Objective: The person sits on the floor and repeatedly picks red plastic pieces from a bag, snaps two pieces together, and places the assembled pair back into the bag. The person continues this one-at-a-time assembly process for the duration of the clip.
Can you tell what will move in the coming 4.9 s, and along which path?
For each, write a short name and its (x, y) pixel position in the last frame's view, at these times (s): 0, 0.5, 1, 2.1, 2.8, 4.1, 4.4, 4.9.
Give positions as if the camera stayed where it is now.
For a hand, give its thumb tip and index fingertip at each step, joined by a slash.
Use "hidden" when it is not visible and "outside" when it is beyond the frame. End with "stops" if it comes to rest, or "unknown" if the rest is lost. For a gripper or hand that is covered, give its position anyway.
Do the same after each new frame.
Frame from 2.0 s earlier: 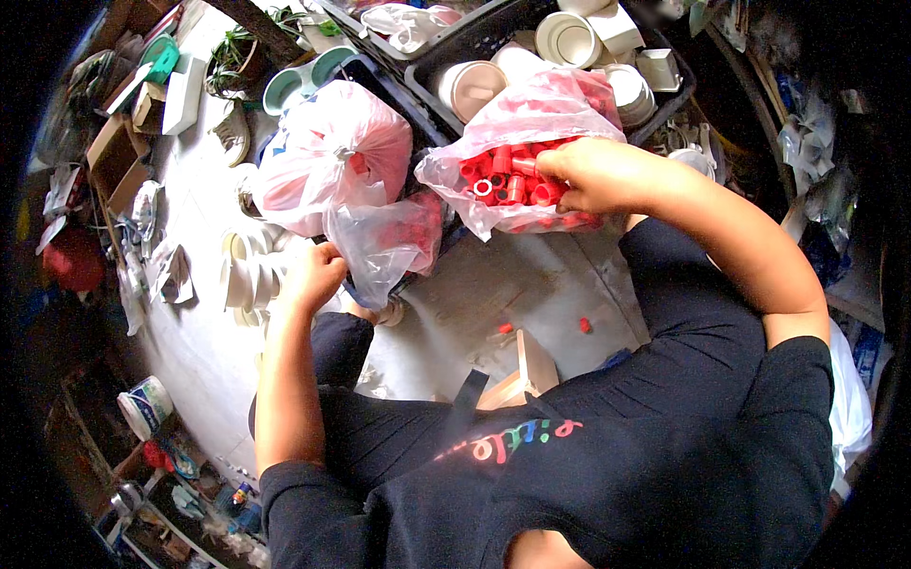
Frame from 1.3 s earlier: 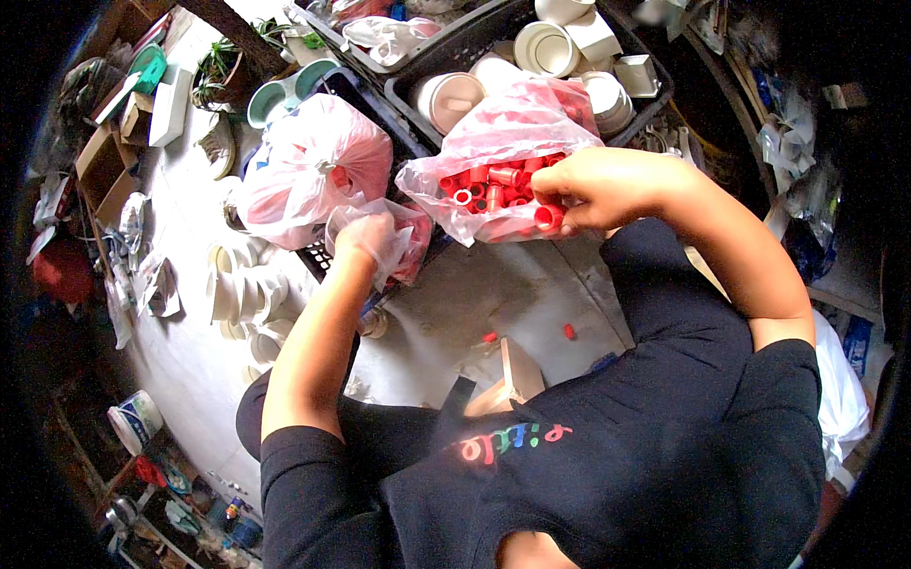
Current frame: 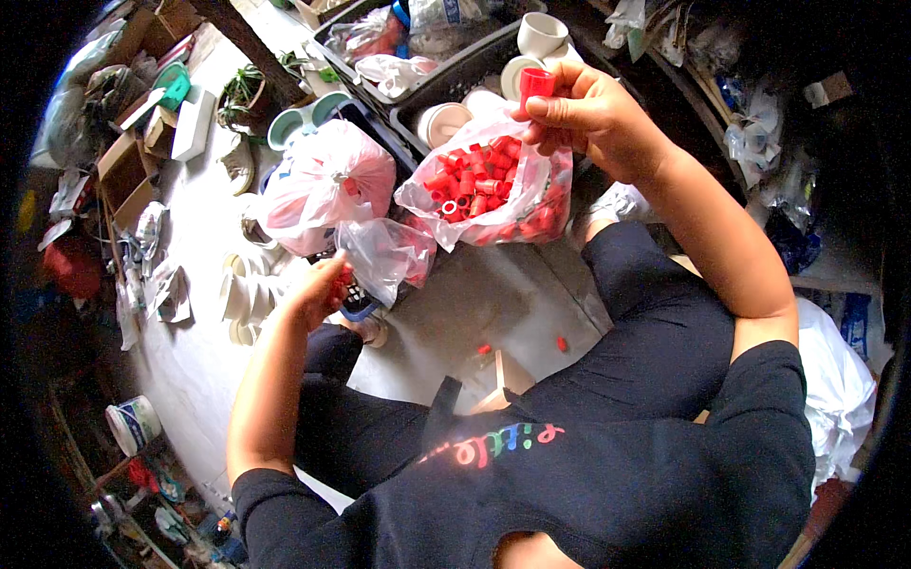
red plastic pipe fitting: (535, 88) (499, 278) (466, 302) (490, 275) (492, 273) (500, 280) stops
red threaded plastic connectors: (342, 282) (416, 308) (427, 328) (423, 291) (424, 294) (433, 298) stops
left hand: (346, 251)/(352, 272) (397, 268)/(435, 264) (415, 292)/(444, 261) (465, 290)/(464, 258) (468, 292)/(467, 254) (480, 297)/(471, 254) stops
right hand: (529, 103)/(528, 98) (500, 325)/(473, 254) (469, 335)/(454, 292) (509, 294)/(505, 267) (490, 293)/(491, 257) (493, 288)/(494, 241) (501, 267)/(490, 240) (493, 274)/(487, 250)

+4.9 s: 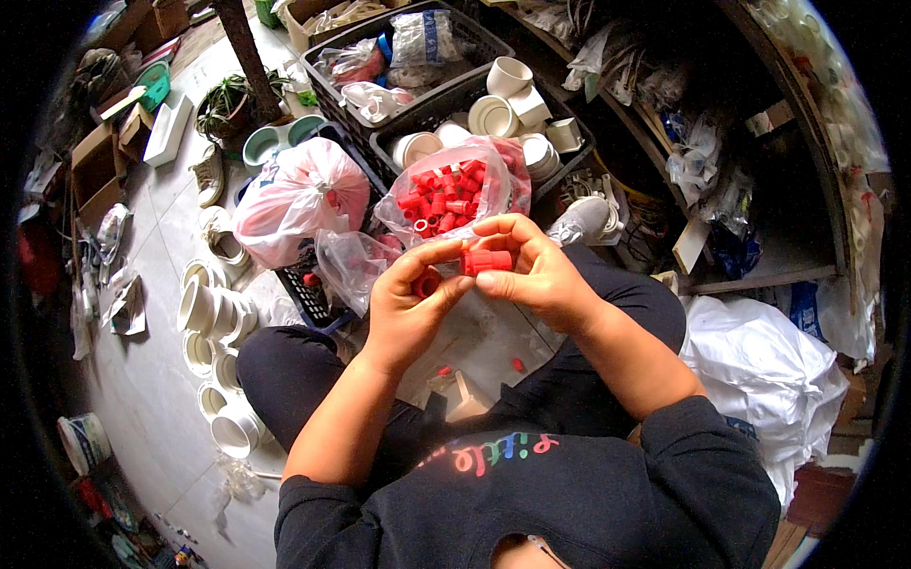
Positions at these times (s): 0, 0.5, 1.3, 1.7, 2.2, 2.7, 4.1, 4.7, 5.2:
red plastic pipe fitting: (487, 262) (476, 261) (484, 263) (484, 261) (464, 194) hidden hidden hidden hidden
left hand: (470, 283)/(460, 247) (463, 287)/(452, 246) (462, 290)/(454, 248) (465, 284)/(456, 247) (427, 265)/(418, 254) (415, 259)/(418, 249) (434, 240)/(433, 239) stops
right hand: (484, 255)/(474, 241) (484, 259)/(475, 236) (486, 266)/(475, 238) (479, 262)/(472, 249) (470, 204)/(469, 190) (436, 200)/(427, 190) (476, 169)/(468, 163) (462, 172)/(439, 167) (492, 213)/(488, 213)

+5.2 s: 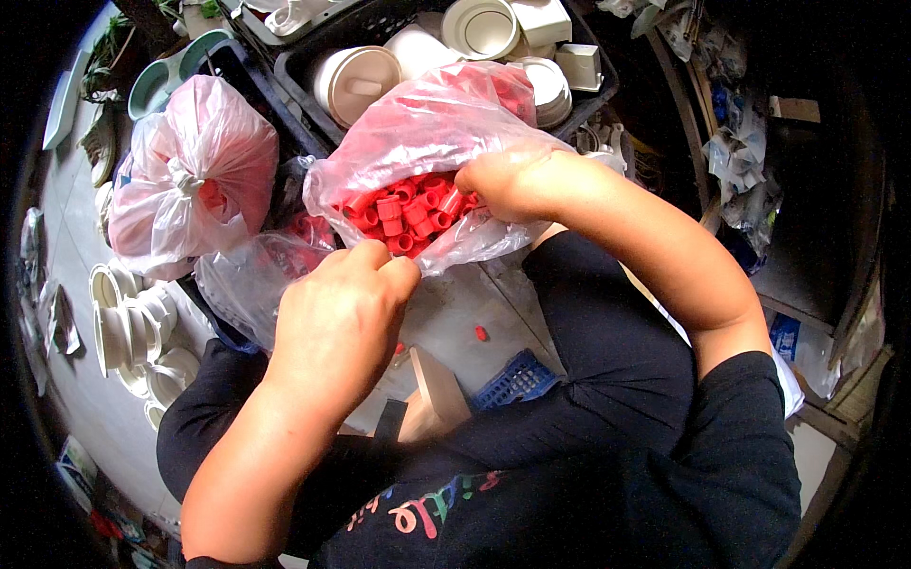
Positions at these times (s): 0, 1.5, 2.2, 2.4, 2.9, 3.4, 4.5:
large open plastic bag of red fittings: (430, 171) (429, 170) (440, 188) (443, 189) (441, 182) (445, 179) (457, 173)
left hand: (390, 298)/(389, 292) (388, 294)/(384, 288) (405, 318)/(403, 313) (393, 317)/(394, 311) (386, 307)/(382, 305) (401, 300)/(408, 293) (427, 297)/(433, 285)
right hand: (479, 197)/(471, 190) (423, 187)/(408, 189) (522, 260)/(508, 258) (523, 267)/(504, 266) (461, 205)/(427, 189) (534, 230)/(524, 225) (489, 207)/(468, 197)

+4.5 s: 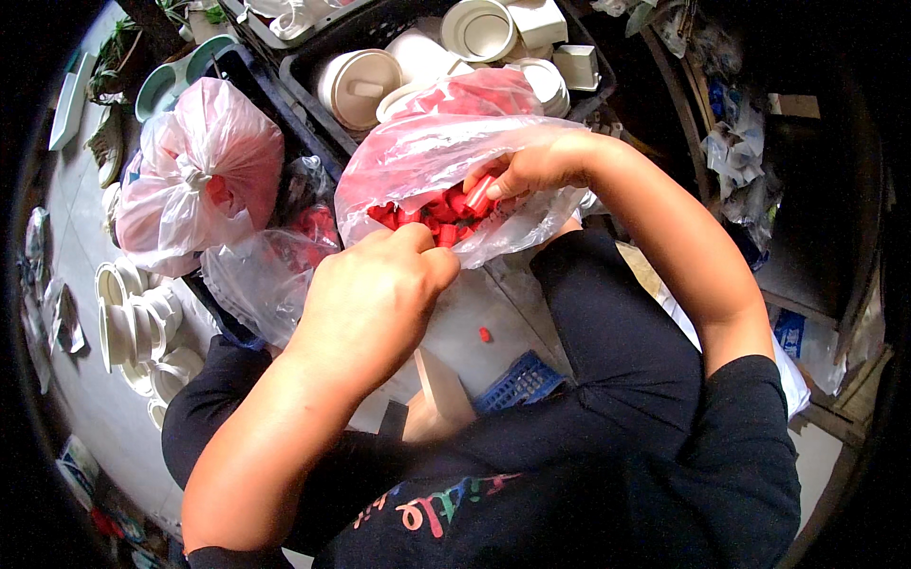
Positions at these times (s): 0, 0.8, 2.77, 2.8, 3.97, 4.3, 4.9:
red threaded plastic connectors: hidden hidden (286, 362) (284, 369) (442, 550) (450, 543) (452, 552)
red plastic pipe fitting: hidden hidden (764, 431) (763, 467) outside (511, 566) outside
left hand: (426, 286)/(432, 275) (432, 303)/(435, 295) (285, 335)/(310, 320) (274, 346)/(298, 322) (450, 561)/(434, 536) (456, 554)/(438, 533) (449, 566)/(451, 532)
right hand: (488, 203)/(468, 194) (544, 237)/(528, 238) (701, 498)/(768, 393) (701, 525)/(773, 426) (518, 555)/outside stops

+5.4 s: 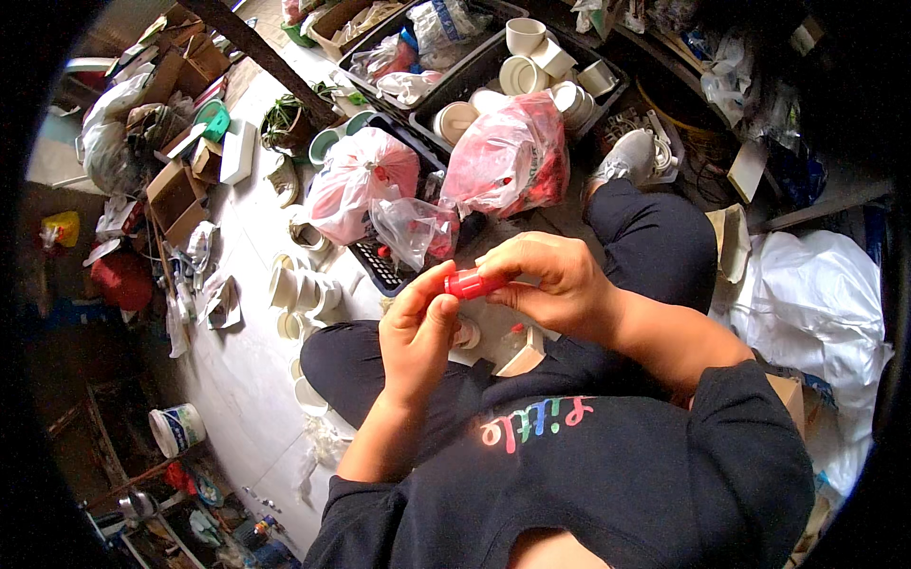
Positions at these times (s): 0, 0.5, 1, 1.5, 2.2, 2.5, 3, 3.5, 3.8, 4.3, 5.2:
red threaded plastic connectors: (450, 286) (449, 290) (441, 301) (447, 299) (444, 307) (443, 311) (441, 317) (445, 320) (447, 319) hidden hidden
red plastic pipe fitting: (475, 283) (467, 286) (476, 285) (483, 280) (494, 282) (495, 285) (492, 287) (493, 290) (493, 293) (493, 298) (503, 282)
left hand: (448, 293)/(448, 265) (437, 285)/(454, 275) (460, 306)/(447, 270) (460, 306)/(451, 271) (460, 304)/(463, 277) (465, 305)/(467, 278) (472, 311)/(446, 269) (469, 312)/(451, 274) (465, 310)/(456, 279) (472, 313)/(464, 285) (461, 219)/(446, 213)
right hand: (497, 296)/(488, 277) (494, 294)/(485, 281) (489, 278)/(484, 267) (478, 298)/(470, 275) (480, 290)/(470, 250) (484, 285)/(472, 248) (482, 294)/(469, 249) (482, 306)/(470, 255) (478, 315)/(467, 257) (482, 289)/(471, 252) (508, 298)/(498, 277)

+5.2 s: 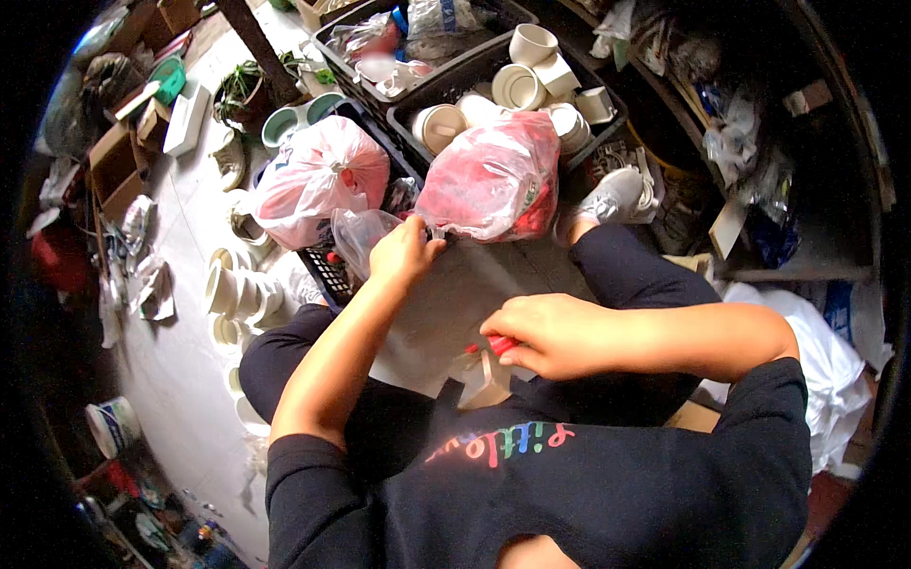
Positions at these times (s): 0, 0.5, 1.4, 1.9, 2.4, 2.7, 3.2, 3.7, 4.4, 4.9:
large open plastic bag of red fittings: (491, 178) (489, 172) (491, 173) (489, 179) (500, 189) (500, 192) (500, 189) (496, 177) (500, 185) (505, 192)
left hand: (437, 243)/(420, 233) (422, 169)/(419, 165) (455, 118)/(444, 116) (501, 269)/(501, 234) (501, 264)/(505, 262) (501, 267)/(505, 265) (504, 267)/(506, 265) (496, 263)/(498, 259) (492, 264)/(494, 259) (504, 264)/(501, 262)
right hand: (506, 363)/(495, 337) (508, 241)/(508, 232) (492, 196)/(505, 185) (550, 247)/(524, 253) (545, 232)/(548, 229) (522, 233)/(530, 224) (518, 223)/(523, 226) (508, 196)/(502, 209) (534, 231)/(530, 234) (544, 222)/(541, 223)

